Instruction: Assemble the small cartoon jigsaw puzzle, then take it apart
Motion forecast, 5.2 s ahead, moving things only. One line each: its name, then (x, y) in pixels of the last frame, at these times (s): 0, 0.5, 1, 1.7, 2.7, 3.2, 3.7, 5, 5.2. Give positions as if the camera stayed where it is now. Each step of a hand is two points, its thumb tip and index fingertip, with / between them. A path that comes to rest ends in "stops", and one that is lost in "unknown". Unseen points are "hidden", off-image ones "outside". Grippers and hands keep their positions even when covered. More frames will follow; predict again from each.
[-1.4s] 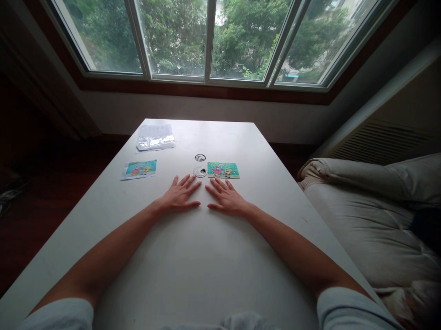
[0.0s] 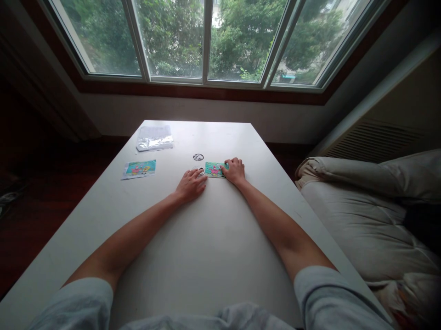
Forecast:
small cartoon jigsaw puzzle: (218, 170) (216, 175) (213, 178) (204, 183) (184, 168) (183, 166) (177, 171) stops
left hand: (205, 186)/(208, 178) (202, 183)/(204, 176) (203, 182)/(204, 175) (200, 179)/(202, 169) (180, 160)/(187, 162) (179, 157)/(190, 165) (182, 163)/(181, 164) (178, 165)/(181, 159) (175, 165)/(180, 157)
right hand: (222, 165)/(225, 163) (219, 167)/(223, 167) (213, 170)/(219, 170) (204, 173)/(207, 174) (191, 145)/(188, 156) (197, 143)/(188, 152) (199, 146)/(194, 154) (177, 192)/(174, 181) (178, 184)/(176, 172)

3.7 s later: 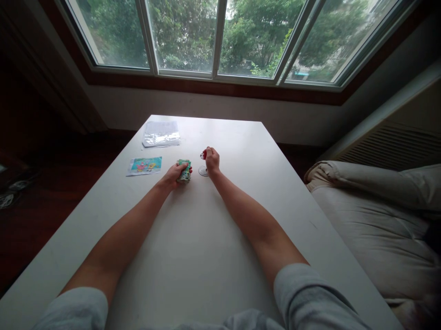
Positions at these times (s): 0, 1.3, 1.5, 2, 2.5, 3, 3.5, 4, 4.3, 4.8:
left hand: (190, 162)/(189, 163) (185, 164)/(188, 158) (181, 164)/(188, 156) (180, 160)/(182, 157) (177, 155)/(179, 156) (177, 162)/(181, 155) (180, 155)/(182, 155) (177, 157)/(182, 158) (180, 165)/(182, 158) (181, 167)/(187, 163)
right hand: (208, 145)/(203, 154) (184, 193)/(181, 181) (185, 184)/(183, 171) (185, 173)/(185, 162) (183, 184)/(183, 166) (184, 179)/(183, 167) (186, 178)/(184, 167) (185, 183)/(184, 170) (188, 177)/(188, 174) (192, 172)/(191, 173)

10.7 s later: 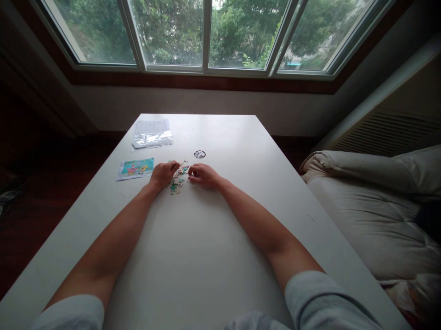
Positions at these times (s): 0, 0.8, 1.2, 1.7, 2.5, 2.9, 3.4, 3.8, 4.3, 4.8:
right hand: (191, 178)/(190, 176) (194, 172)/(189, 172) (192, 179)/(187, 177) (181, 186)/(180, 183) (184, 173)/(182, 176) (187, 170)/(185, 172) (187, 172)/(184, 171) (185, 173)/(181, 171) (171, 196)/(175, 183) (174, 193)/(173, 181)

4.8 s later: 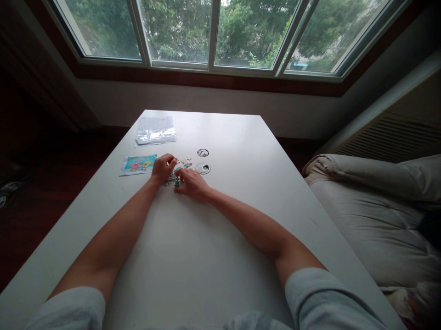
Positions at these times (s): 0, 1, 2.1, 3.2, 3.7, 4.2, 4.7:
left hand: (176, 160)/(175, 165) (176, 160)/(176, 166) (172, 154)/(174, 159) (171, 155)/(174, 159) (174, 156)/(176, 160) (186, 163)/(186, 163) (179, 160)/(181, 164)
right hand: (177, 189)/(176, 177) (178, 188)/(177, 180) (181, 180)/(181, 180) (183, 174)/(180, 171) (181, 178)/(180, 178) (191, 165)/(192, 166) (190, 167)/(188, 166)

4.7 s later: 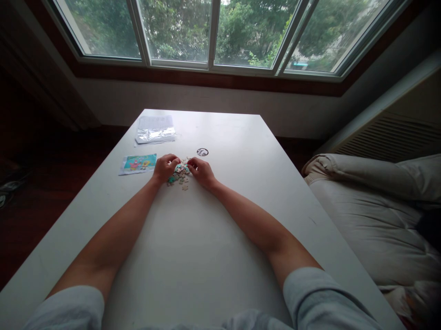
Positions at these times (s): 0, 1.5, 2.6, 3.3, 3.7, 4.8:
left hand: (178, 160)/(180, 163) (182, 163)/(183, 164) (173, 173)/(175, 169) (170, 166)/(174, 167) (181, 165)/(182, 165) (184, 172)/(186, 160)

